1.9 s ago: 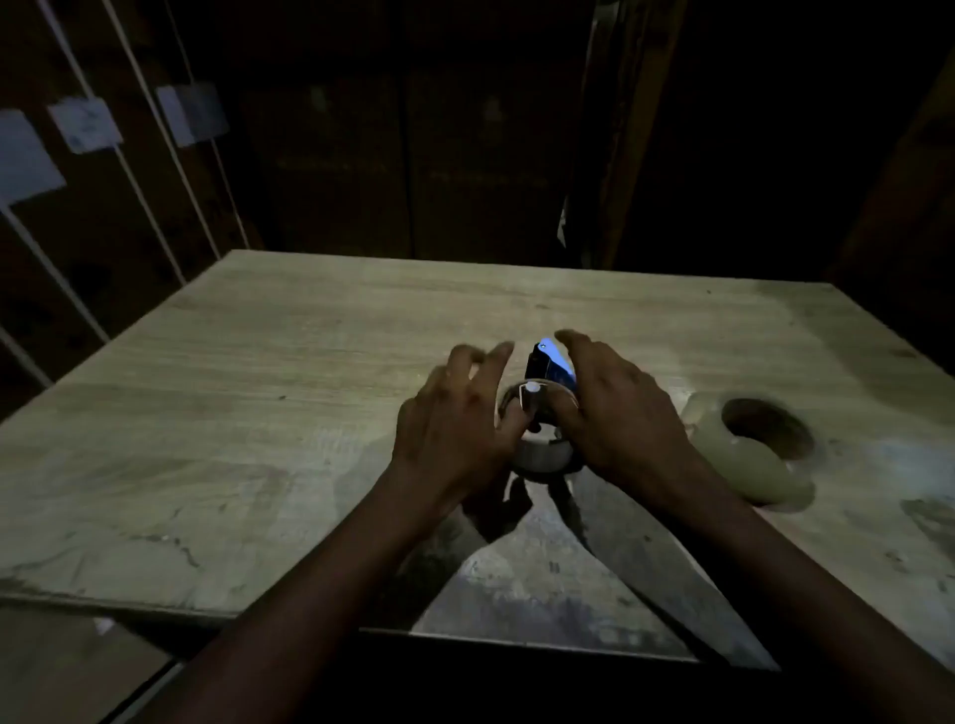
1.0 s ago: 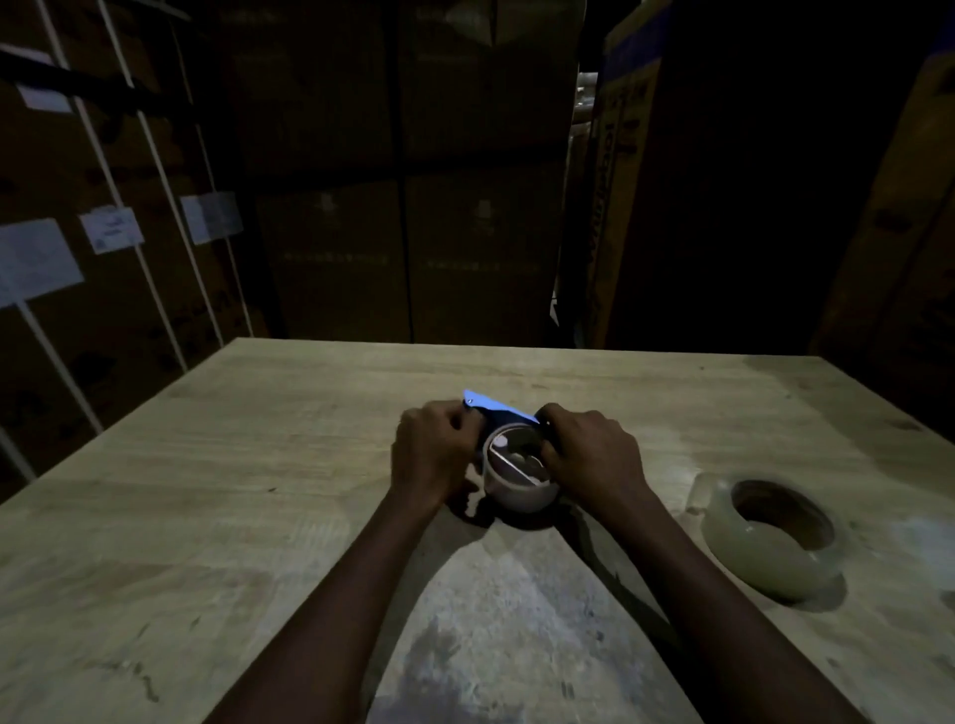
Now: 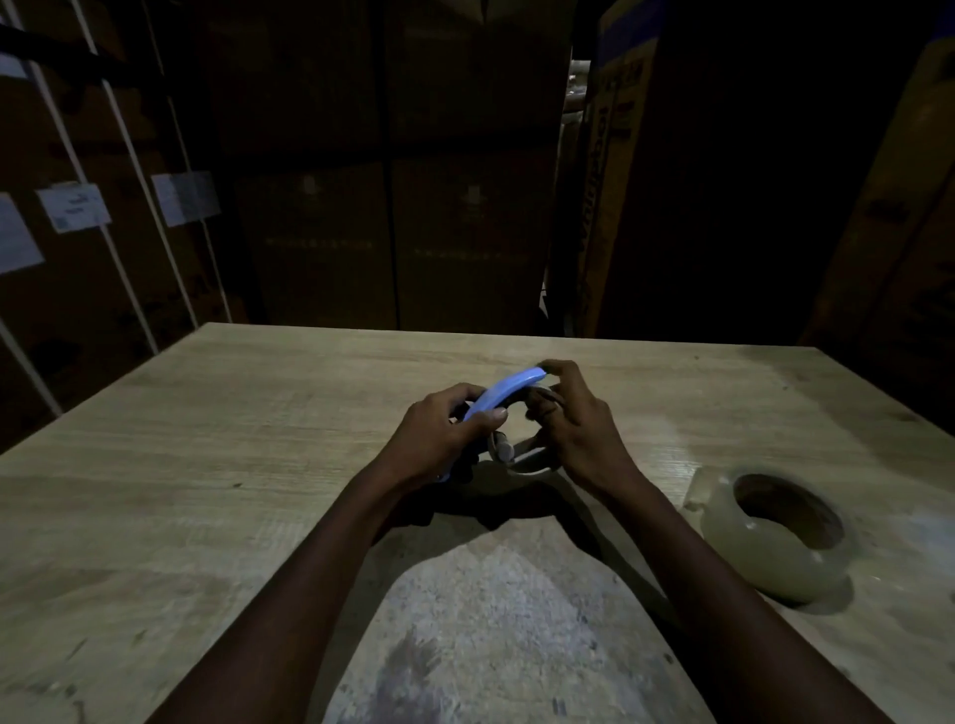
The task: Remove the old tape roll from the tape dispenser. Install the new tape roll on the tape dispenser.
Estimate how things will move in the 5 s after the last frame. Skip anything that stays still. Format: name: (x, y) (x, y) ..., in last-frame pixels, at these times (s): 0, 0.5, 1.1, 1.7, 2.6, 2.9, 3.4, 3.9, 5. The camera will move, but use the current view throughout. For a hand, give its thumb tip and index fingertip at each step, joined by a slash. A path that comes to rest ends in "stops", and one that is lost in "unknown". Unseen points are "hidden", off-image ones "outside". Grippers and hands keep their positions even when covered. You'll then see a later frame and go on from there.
blue tape dispenser: (485, 425) (473, 410) (463, 393) (442, 376) (454, 382) (459, 399) (495, 454) (526, 477) (483, 498)
empty cardboard tape core: (528, 433) (525, 412) (514, 410) (563, 376) (582, 333) (573, 352) (583, 400) (587, 413) (602, 407)
full roll of clear tape: (777, 534) (777, 534) (777, 534) (777, 534) (777, 534) (777, 534) (777, 534) (777, 534) (699, 477)
left hand: (499, 405)/(502, 399) (475, 378)/(486, 386) (472, 376)/(455, 367) (439, 360)/(427, 355) (444, 366)/(431, 360) (442, 368)/(453, 384) (495, 416)/(479, 453) (514, 430)/(501, 437) (676, 449)/(685, 429)
right hand: (531, 388)/(534, 363) (546, 377)/(532, 373) (550, 389)/(535, 356) (558, 385)/(536, 379) (553, 378)/(587, 353) (556, 393)/(588, 345) (571, 427)/(561, 386) (602, 395)/(591, 381) (702, 458)/(728, 457)

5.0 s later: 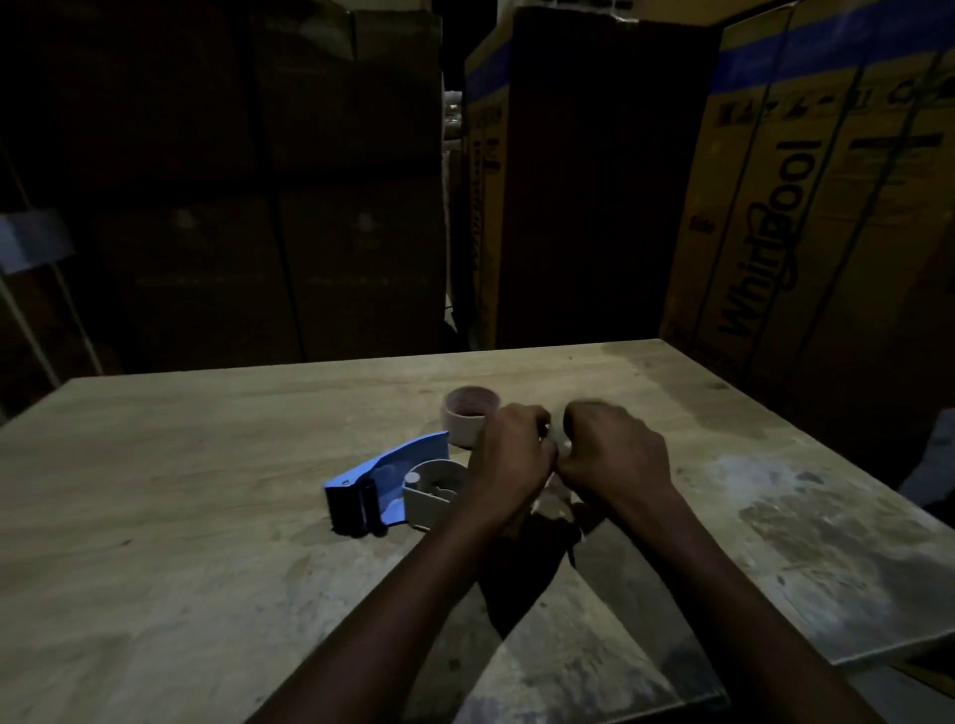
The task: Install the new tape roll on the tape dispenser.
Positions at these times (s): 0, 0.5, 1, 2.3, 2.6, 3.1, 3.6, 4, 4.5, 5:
blue tape dispenser: (397, 484) (397, 484) (397, 484) (397, 484) (397, 484) (397, 484) (397, 484) (397, 484) (397, 484) (366, 474)
full roll of clear tape: (558, 455) (427, 414) (411, 415) (429, 457) (426, 458) (426, 461) (420, 465) (420, 473) (419, 499) (425, 498)
left hand: (539, 436)/(546, 419) (382, 440)/(382, 384) (381, 428)/(370, 404) (304, 468)/(302, 456) (308, 471)/(306, 450) (308, 482)/(307, 449) (315, 488)/(316, 444) (320, 506)/(328, 453) (303, 529)/(315, 466) (304, 518)/(311, 479)

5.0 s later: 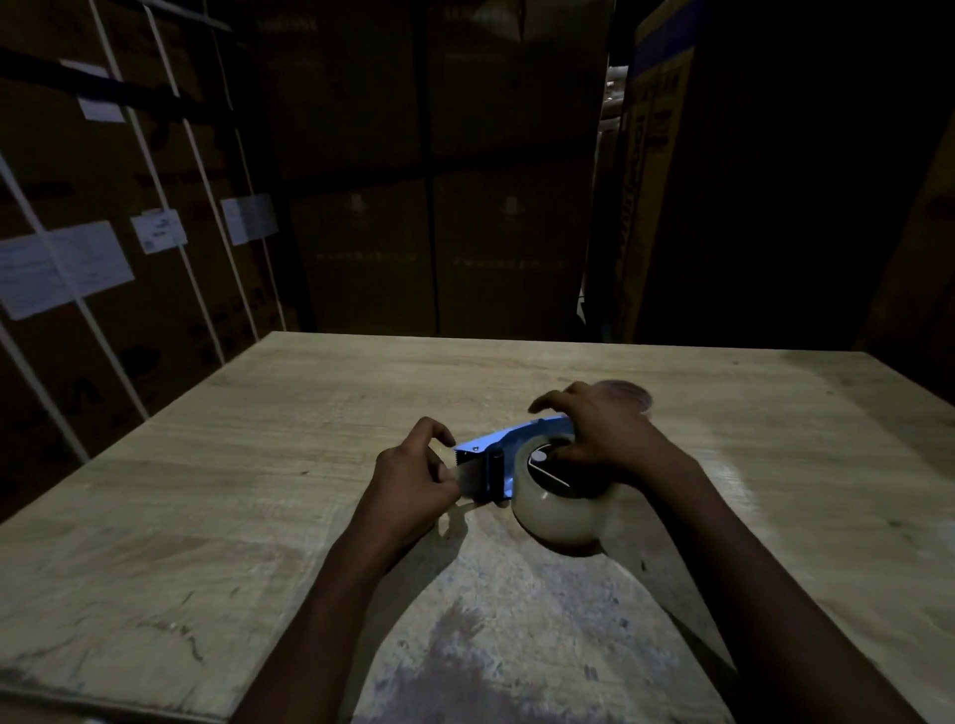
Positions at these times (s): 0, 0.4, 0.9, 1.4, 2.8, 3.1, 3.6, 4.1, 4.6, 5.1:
blue tape dispenser: (518, 454) (524, 455) (524, 450) (527, 450) (520, 444) (523, 436) stops
full roll of clear tape: (564, 490) (563, 491) (563, 488) (564, 490) (558, 477) (561, 466) stops
left hand: (446, 484)/(456, 449) (446, 459)/(450, 449) (452, 444)/(449, 459) (467, 468)/(465, 475) (449, 438)/(452, 444) (454, 427)/(457, 439) (459, 439)/(462, 444) (466, 438)/(470, 438) stops
right hand: (539, 454)/(533, 408) (556, 447)/(546, 411) (567, 448)/(557, 414) (563, 456)/(562, 418) (496, 463)/(548, 471) (511, 452)/(546, 457) (514, 451)/(544, 450) (525, 447)/(545, 452) (524, 450)/(547, 452) (520, 447)/(540, 447)

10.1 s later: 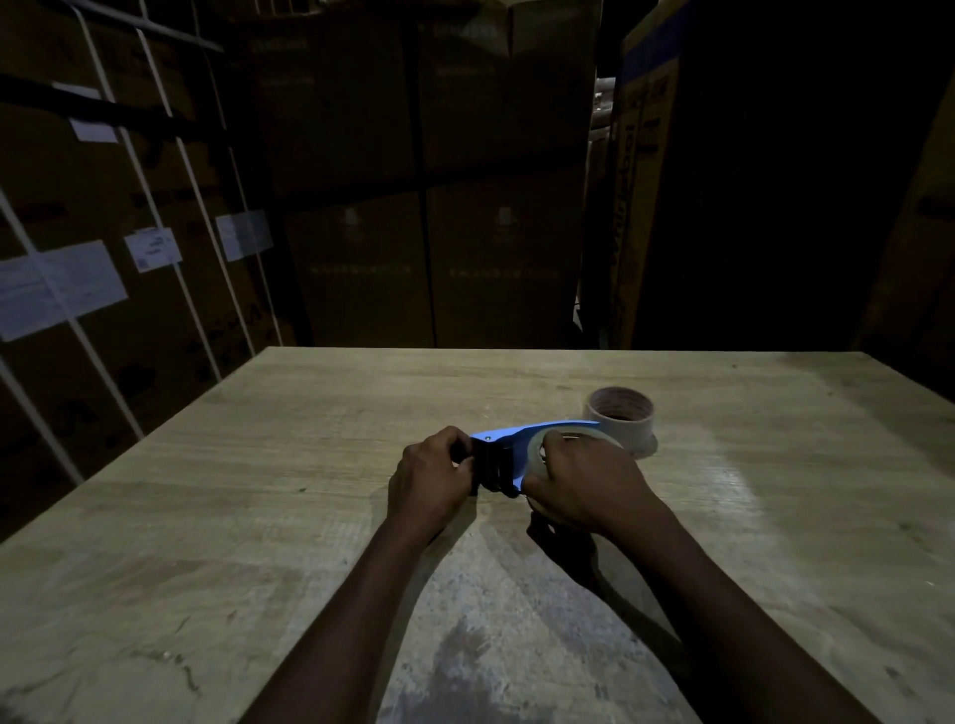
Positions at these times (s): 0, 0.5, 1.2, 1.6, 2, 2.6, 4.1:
blue tape dispenser: (524, 449) (527, 443) (513, 422) (492, 411) (498, 405) (496, 430) (528, 413)
full roll of clear tape: (570, 475) (566, 471) (549, 471) (525, 465) (509, 467) (496, 484) hidden
left hand: (472, 459)/(473, 451) (472, 455)/(465, 435) (500, 418)/(509, 419) (472, 406)/(494, 420) (455, 402)/(493, 409) (470, 398)/(492, 412) (497, 430)/(427, 376)
right hand: (524, 468)/(548, 466) (532, 449)/(554, 457) (524, 413)/(520, 432) (579, 378)/(559, 408) (534, 407)/(496, 431) (519, 402)/(500, 450) (506, 439)/(553, 422)

